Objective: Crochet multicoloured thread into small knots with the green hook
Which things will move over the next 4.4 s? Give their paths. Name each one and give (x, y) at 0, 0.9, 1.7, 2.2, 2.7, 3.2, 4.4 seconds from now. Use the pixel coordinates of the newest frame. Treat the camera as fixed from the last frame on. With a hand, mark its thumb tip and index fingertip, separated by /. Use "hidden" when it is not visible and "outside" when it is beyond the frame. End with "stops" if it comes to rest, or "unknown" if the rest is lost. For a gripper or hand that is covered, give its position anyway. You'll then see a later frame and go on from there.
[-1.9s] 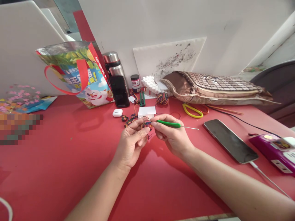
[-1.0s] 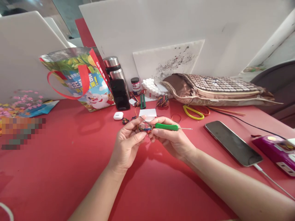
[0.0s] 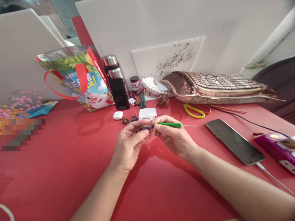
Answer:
green-handled crochet hook: (169, 125) (170, 124) (173, 126) (171, 131) (171, 130) (176, 124) (175, 123)
multicoloured crochet piece with working thread: (147, 128) (151, 131) (148, 131) (146, 129) (147, 130) (151, 136) (148, 131)
left hand: (152, 131)/(147, 121) (152, 132)/(149, 130) (152, 131)/(147, 118) (150, 129)/(144, 116) (150, 131)/(146, 117) (153, 140)/(153, 121) (147, 130)/(145, 119)
right hand: (154, 126)/(154, 124) (153, 126)/(157, 125) (157, 122)/(153, 123) (155, 127)/(150, 127) (155, 123)/(155, 120) (164, 121)/(164, 130) (163, 118)/(164, 125)

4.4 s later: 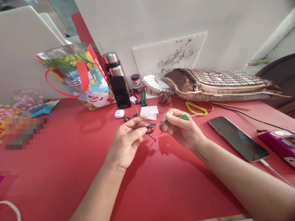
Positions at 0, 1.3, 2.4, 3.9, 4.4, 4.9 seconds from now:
green-handled crochet hook: (178, 120) (179, 125) (165, 144) (177, 122) (171, 126) (171, 123)
multicoloured crochet piece with working thread: (150, 128) (147, 124) (146, 126) (149, 137) (151, 132) (150, 127)
left hand: (149, 127)/(147, 117) (151, 126)/(144, 115) (153, 126)/(149, 116) (149, 136)/(156, 120) (154, 130)/(153, 115) (155, 129)/(151, 116)
right hand: (165, 115)/(167, 122) (159, 118)/(161, 126) (151, 137)/(145, 131) (165, 121)/(171, 128) (163, 122)/(165, 130) (164, 117)/(162, 123)

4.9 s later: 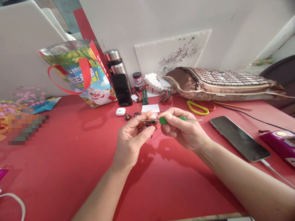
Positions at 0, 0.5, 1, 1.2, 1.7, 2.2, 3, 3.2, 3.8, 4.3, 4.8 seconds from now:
green-handled crochet hook: (172, 120) (170, 125) (169, 130) (171, 127) (179, 122) (185, 120) (186, 120) (180, 119) (171, 121) (169, 127) (167, 123)
multicoloured crochet piece with working thread: (152, 125) (151, 125) (152, 126) (151, 127) (147, 129) (150, 136) (151, 138) (153, 134) (147, 124) (148, 124) (152, 131)
left hand: (156, 126)/(152, 113) (156, 124)/(146, 107) (157, 124)/(152, 114) (158, 127)/(151, 130) (151, 129)/(149, 116) (154, 138)/(157, 116) (155, 139)/(159, 118) (159, 134)/(158, 113) (154, 123)/(147, 107) (157, 124)/(144, 104) (162, 132)/(155, 111)
right hand: (166, 114)/(164, 121) (159, 119)/(156, 121) (157, 127)/(153, 123) (159, 126)/(154, 123) (167, 117)/(165, 123) (174, 115)/(176, 124) (174, 116)/(177, 126) (169, 113)/(170, 122) (163, 111)/(160, 119) (156, 124)/(154, 123) (165, 115)/(159, 122)

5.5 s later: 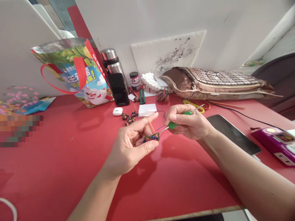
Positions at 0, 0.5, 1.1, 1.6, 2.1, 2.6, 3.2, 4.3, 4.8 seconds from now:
green-handled crochet hook: (180, 119) (180, 120) (162, 141) (161, 144) (175, 133) (175, 121) (178, 120) (169, 123) (168, 122)
multicoloured crochet piece with working thread: (152, 138) (150, 135) (142, 125) (142, 126) (143, 127) (145, 137) (144, 129) (142, 131) (152, 127)
left hand: (160, 140)/(160, 115) (157, 136)/(155, 114) (147, 124)/(145, 113) (149, 122)/(145, 107) (147, 127)/(150, 111) (146, 139)/(154, 120) (146, 129)/(146, 108) (142, 131)/(142, 109) (153, 127)/(149, 111)
right hand: (170, 116)/(171, 124) (164, 118)/(170, 125) (150, 136)/(143, 131) (148, 134)/(145, 133) (155, 128)/(158, 137) (162, 119)/(169, 125) (161, 117)/(166, 125) (161, 117)/(161, 125) (163, 115)/(162, 123)

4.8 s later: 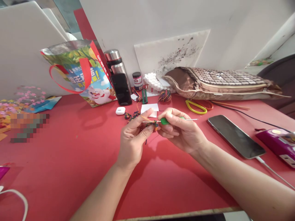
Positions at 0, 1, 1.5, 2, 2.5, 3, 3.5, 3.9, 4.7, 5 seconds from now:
green-handled crochet hook: (169, 121) (169, 119) (167, 125) (168, 119) (167, 126) (166, 127) (168, 126) (169, 123) (181, 118) (182, 117)
multicoloured crochet piece with working thread: (153, 125) (150, 121) (151, 127) (149, 120) (152, 128) (150, 129) (152, 124) (146, 126) (146, 130) (147, 132)
left hand: (155, 126)/(151, 110) (153, 121)/(149, 115) (156, 125)/(150, 120) (153, 121)/(148, 110) (155, 123)/(151, 115) (155, 123)/(149, 112) (156, 122)/(149, 115) (150, 124)/(145, 109) (151, 126)/(150, 113) (153, 130)/(153, 116)
right hand: (164, 113)/(164, 122) (159, 115)/(158, 117) (157, 124)/(156, 125) (160, 113)/(158, 117) (156, 122)/(155, 121) (155, 123)/(152, 122) (156, 121)/(154, 120) (159, 119)/(156, 119) (167, 114)/(170, 120) (170, 114)/(170, 120)

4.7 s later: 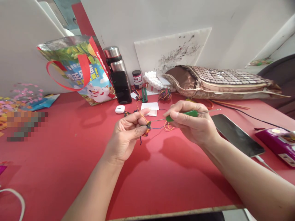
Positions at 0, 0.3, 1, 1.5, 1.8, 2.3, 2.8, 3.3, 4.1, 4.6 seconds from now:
green-handled crochet hook: (183, 116) (183, 115) (173, 118) (170, 119) (170, 121) (170, 121) (170, 123) (173, 120) (185, 116) (186, 116)
multicoloured crochet piece with working thread: (147, 128) (147, 131) (150, 124) (149, 120) (150, 122) (149, 123) (152, 122) (158, 131) (157, 135) (155, 132)
left hand: (152, 124)/(150, 112) (153, 128)/(153, 114) (154, 121)/(149, 108) (150, 119)/(144, 103) (156, 120)/(149, 107) (158, 121)/(149, 107) (157, 121)/(153, 113) (165, 132)/(162, 115) (163, 136)/(165, 122) (162, 133)/(160, 116)
right hand: (168, 113)/(171, 119) (171, 112)/(171, 118) (166, 110)/(162, 115) (162, 113)/(159, 115) (161, 117)/(157, 118) (161, 114)/(155, 116) (158, 118)/(154, 115) (166, 115)/(164, 123) (170, 116)/(173, 122) (170, 114)/(172, 121)

